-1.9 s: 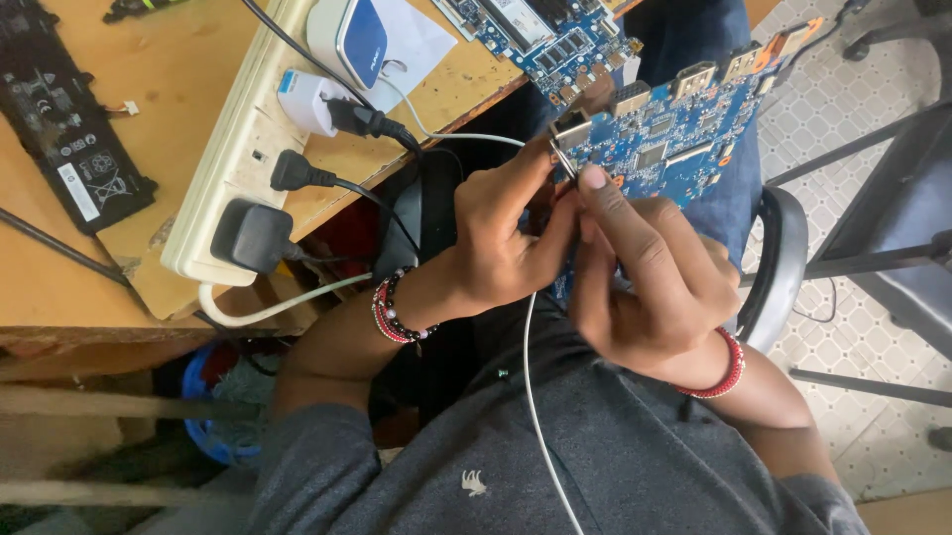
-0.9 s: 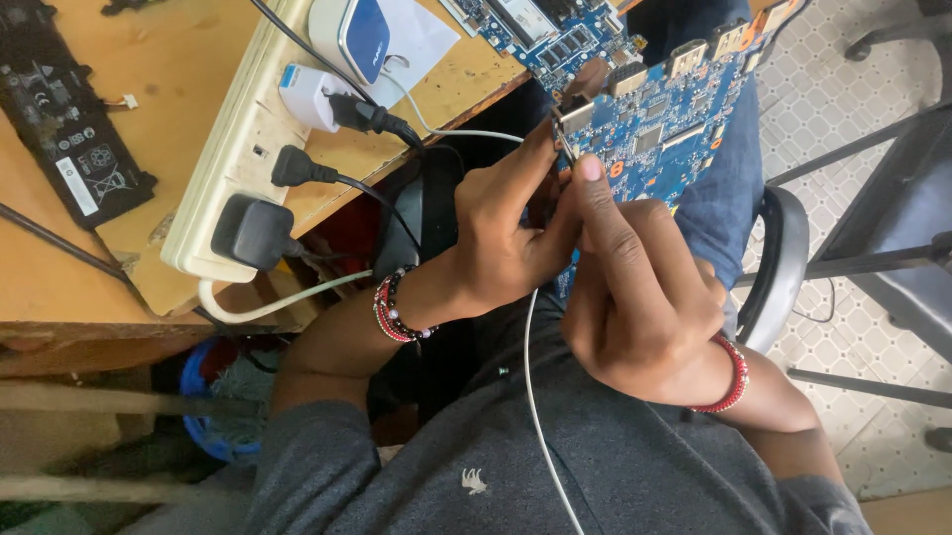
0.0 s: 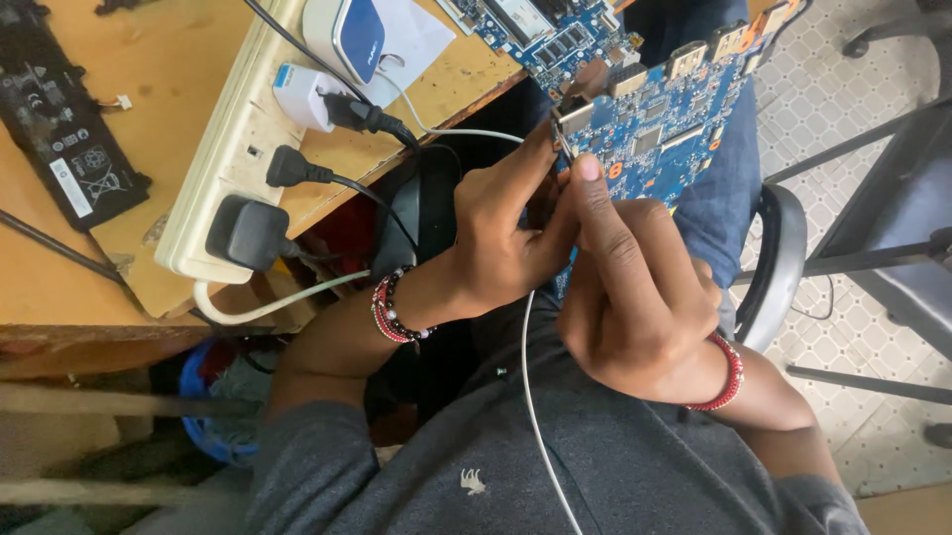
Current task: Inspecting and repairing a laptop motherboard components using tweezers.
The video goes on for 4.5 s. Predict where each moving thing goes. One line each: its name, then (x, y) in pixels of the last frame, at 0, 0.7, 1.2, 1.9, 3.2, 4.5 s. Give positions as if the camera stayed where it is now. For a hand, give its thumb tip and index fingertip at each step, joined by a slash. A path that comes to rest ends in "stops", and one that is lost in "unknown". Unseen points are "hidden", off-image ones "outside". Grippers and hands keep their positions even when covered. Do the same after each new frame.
blue laptop motherboard: (652, 143) (664, 163) stops
black metal tweezers: (565, 147) (604, 211) (708, 278) (610, 263) (606, 255) (605, 252)
left hand: (592, 170)/(580, 95) (595, 190)/(587, 118) (597, 194)/(595, 116) (602, 198)/(571, 92) (587, 198)/(558, 97) (584, 199)/(567, 89)
right hand: (608, 227)/(592, 161) (633, 261)/(601, 210) (695, 315)/(717, 273) (591, 284)/(600, 273) (578, 263)/(596, 258) (581, 249)/(597, 254)

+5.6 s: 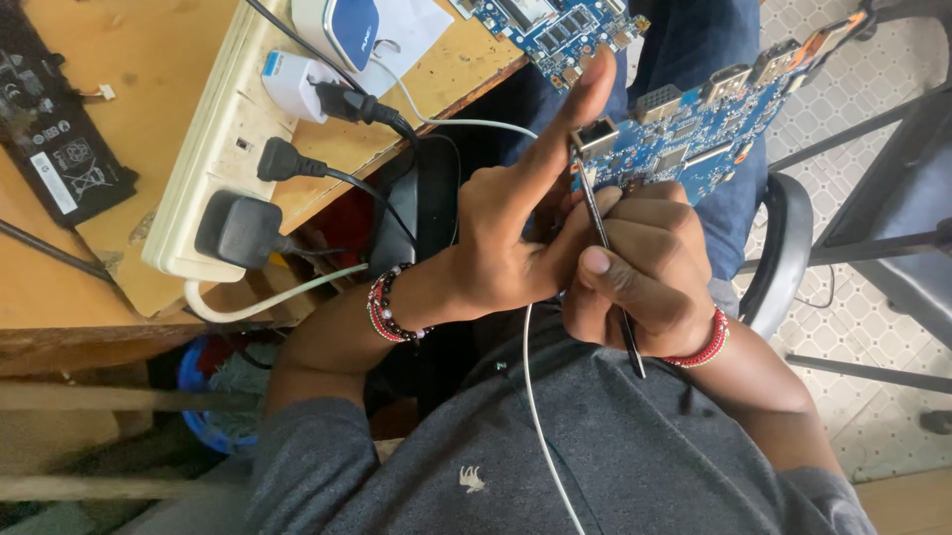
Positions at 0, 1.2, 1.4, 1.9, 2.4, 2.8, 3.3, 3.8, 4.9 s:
black metal tweezers: (607, 250) (612, 247) (621, 243) (651, 257) (650, 229) (649, 229) (652, 226) (654, 228) (647, 239)
left hand: (587, 191)/(567, 85) (586, 188)/(579, 87) (591, 177)/(585, 79) (592, 168)/(597, 83) (586, 170)/(598, 80) (589, 171)/(605, 73) (593, 173)/(601, 85) (591, 177)/(605, 79) (592, 174)/(600, 88)
right hand: (583, 259)/(600, 260) (582, 245)/(597, 252) (586, 244)/(603, 245) (632, 274)/(636, 257) (640, 228)/(651, 216) (640, 228)/(652, 220) (635, 229)/(648, 220) (640, 230)/(647, 222) (634, 232)/(650, 227)

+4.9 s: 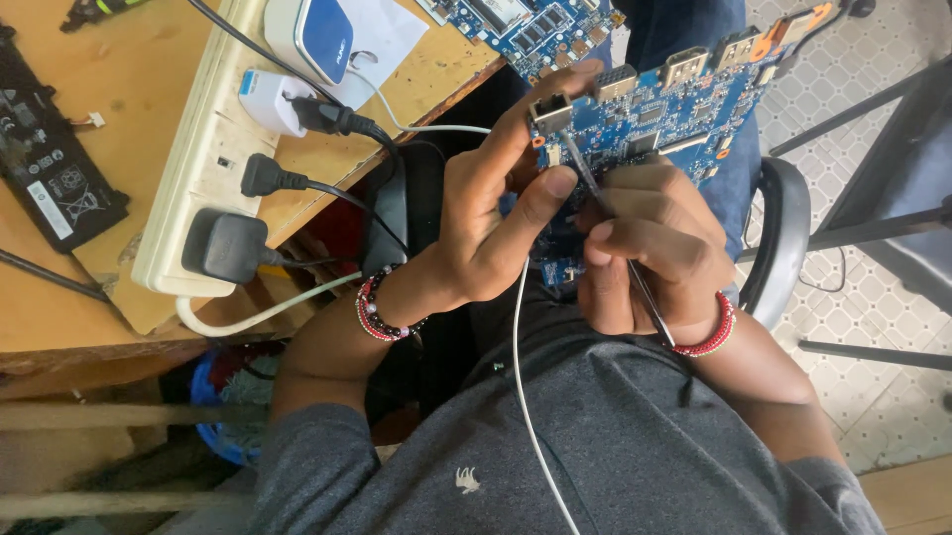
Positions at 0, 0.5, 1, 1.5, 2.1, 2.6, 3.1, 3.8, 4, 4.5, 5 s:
blue laptop motherboard: (644, 146) (644, 147) (644, 146) (643, 147) (643, 146) (636, 148) (633, 159) (610, 178) stops
black metal tweezers: (616, 235) (611, 236) (603, 242) (598, 242) (597, 240) (590, 242) (595, 262) (668, 256) (675, 245) (684, 255) (787, 258)
left hand: (560, 173)/(561, 87) (560, 172)/(561, 90) (563, 175)/(566, 86) (561, 172)/(571, 77) (561, 170)/(562, 85) (553, 173)/(559, 81) (556, 178)/(558, 84) (535, 190)/(546, 167) (535, 190)/(550, 160) (539, 194)/(554, 167) (536, 193)/(549, 173)
right hand: (604, 228)/(618, 223) (599, 229)/(613, 225) (585, 231)/(604, 226) (565, 234)/(581, 237) (570, 229)/(587, 230) (562, 225)/(579, 229) (570, 258)/(584, 249) (639, 261)/(670, 245) (652, 247)/(684, 230) (662, 252)/(700, 243) (778, 228)/(772, 233)

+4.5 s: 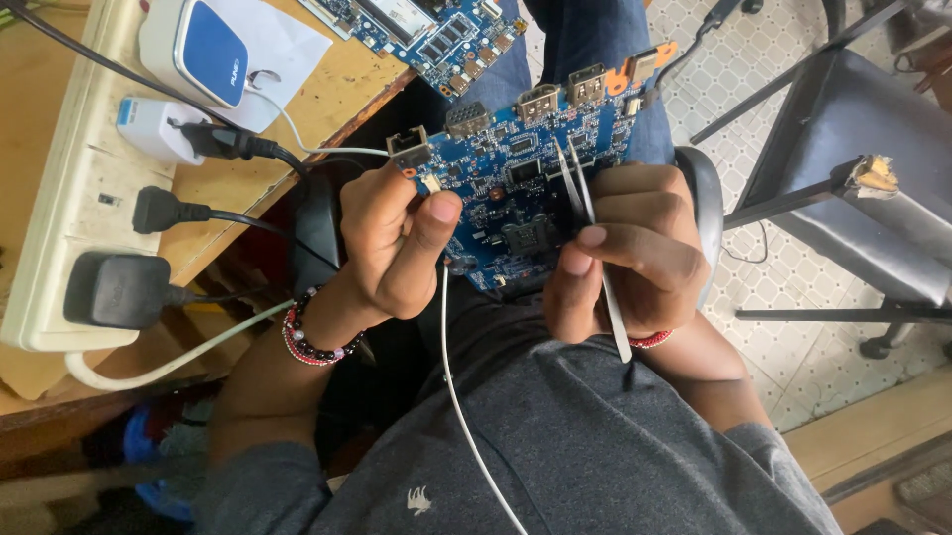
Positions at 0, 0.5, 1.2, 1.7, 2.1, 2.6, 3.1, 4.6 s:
blue laptop motherboard: (525, 178) (524, 178) (529, 177) (529, 176) (533, 177) (531, 183) (537, 192) (542, 197)
black metal tweezers: (593, 245) (689, 237) (771, 264) (748, 270) (753, 237) (750, 166) (746, 218) (749, 233)
left hand: (451, 199)/(467, 169) (448, 197)/(462, 176) (455, 196)/(468, 175) (453, 195)/(472, 162) (457, 198)/(476, 168) (461, 204)/(484, 171) (469, 216)/(481, 180) (474, 219)/(487, 180)
right hand: (574, 244)/(606, 232) (680, 209)/(672, 215) (721, 275)/(746, 212) (710, 276)/(739, 223) (676, 209)/(743, 178) (720, 190)/(718, 131) (719, 234)/(738, 160) (754, 271)/(749, 193)

